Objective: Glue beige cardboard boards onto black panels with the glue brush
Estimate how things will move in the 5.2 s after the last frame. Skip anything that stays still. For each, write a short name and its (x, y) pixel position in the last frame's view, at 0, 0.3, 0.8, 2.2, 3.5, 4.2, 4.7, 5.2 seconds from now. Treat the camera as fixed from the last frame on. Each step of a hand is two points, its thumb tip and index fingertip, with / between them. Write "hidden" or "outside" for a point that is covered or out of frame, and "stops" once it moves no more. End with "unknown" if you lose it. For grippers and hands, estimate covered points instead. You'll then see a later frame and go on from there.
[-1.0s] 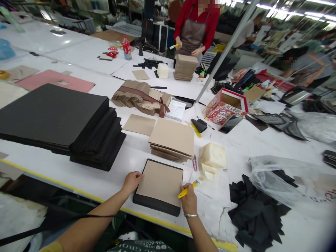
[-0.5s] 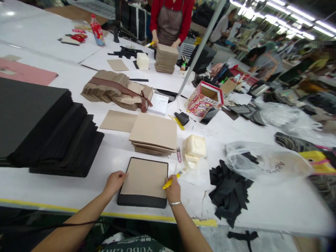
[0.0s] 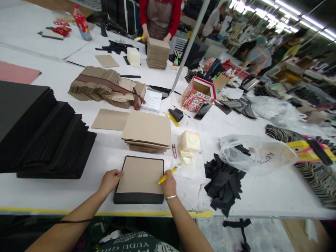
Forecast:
yellow glue brush: (167, 176) (167, 174) (168, 174) (207, 173) hidden (181, 175) (225, 212) (227, 209)
left hand: (125, 171)/(121, 178) (123, 171)/(121, 177) (123, 172)/(119, 178) (144, 186)/(150, 179) (139, 195)/(145, 185) stops
right hand: (164, 176)/(165, 175) (163, 175)/(164, 174) (163, 175)/(164, 175) (206, 169)/(203, 170) unknown

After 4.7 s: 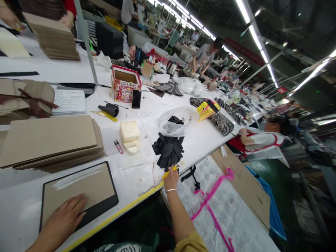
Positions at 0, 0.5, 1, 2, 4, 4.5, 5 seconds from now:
yellow glue brush: (170, 172) (171, 168) (155, 166) (105, 163) (112, 166) (167, 172) (155, 176)
glossy black strip: hidden hidden (151, 167) (87, 176) (80, 177) (42, 186) outside
left hand: (83, 211)/(87, 199) (81, 210)/(87, 199) (85, 204)/(89, 188) (46, 187)/(50, 195) (29, 194)/(36, 198) unknown
right hand: (169, 172)/(168, 168) (169, 173)/(168, 167) (150, 169)/(151, 165) (95, 166)/(100, 161) (104, 167)/(106, 162) (163, 173)/(164, 169) (149, 176)/(150, 177)

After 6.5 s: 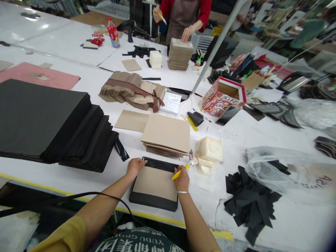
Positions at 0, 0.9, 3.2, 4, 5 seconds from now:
yellow glue brush: (182, 170) (185, 172) (174, 212) (204, 215) (184, 183)
black fabric strip: (160, 165) (161, 166) (154, 184) (154, 184) hidden
black panel: (36, 115) (36, 115) (36, 115) (125, 157) (155, 184)
left hand: (145, 160)/(143, 166) (148, 163)/(146, 161) outside unknown
right hand: (176, 169)/(178, 168) (177, 169)/(180, 167) (162, 207)/(164, 204) (190, 213)/(196, 202) (178, 182)/(183, 180)

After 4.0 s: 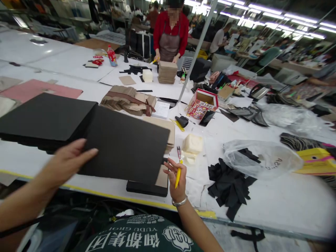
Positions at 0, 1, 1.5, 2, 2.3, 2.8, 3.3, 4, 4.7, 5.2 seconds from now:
yellow glue brush: (179, 174) (172, 169) (160, 123) (160, 111) (186, 119) (179, 156) (195, 160) (187, 166) (187, 173) (171, 175)
black panel: (125, 145) (149, 172) stops
beige cardboard board: (164, 125) (164, 125) (164, 125) (164, 125) (164, 125) (164, 125) (156, 128) (154, 130) (157, 156) (149, 169)
right hand: (170, 172)/(175, 168) (167, 169)/(171, 167) (157, 120)/(156, 123) (156, 110)/(156, 114) (182, 116)/(181, 119) (176, 154)/(173, 149) (192, 154)/(191, 150) (182, 161)/(181, 159) (180, 167)/(182, 167) (168, 173)/(169, 173)

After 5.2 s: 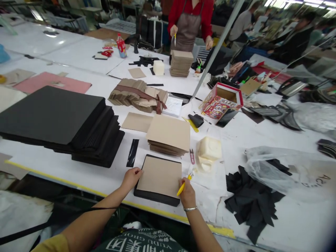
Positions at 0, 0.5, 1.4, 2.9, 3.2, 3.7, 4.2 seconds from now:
yellow glue brush: (184, 185) (184, 182) (183, 182) hidden (190, 170) (237, 205) (239, 198)
left hand: (142, 171)/(142, 175) (143, 168)/(142, 173) (145, 167)/(143, 168) (158, 183)/(163, 175) stops

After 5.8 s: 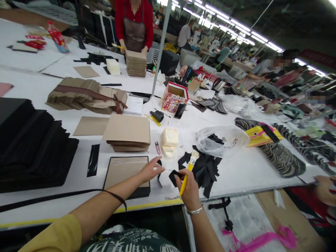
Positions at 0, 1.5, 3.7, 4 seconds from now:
yellow glue brush: (186, 178) (148, 158) (135, 182) (150, 176)
black fabric strip: (174, 176) (129, 159) (138, 161) hidden
black panel: (10, 112) (10, 112) (75, 180) (119, 183)
right hand: (178, 177)/(181, 172) (145, 158)/(146, 155) (126, 180)/(131, 176) (146, 175)/(148, 173)

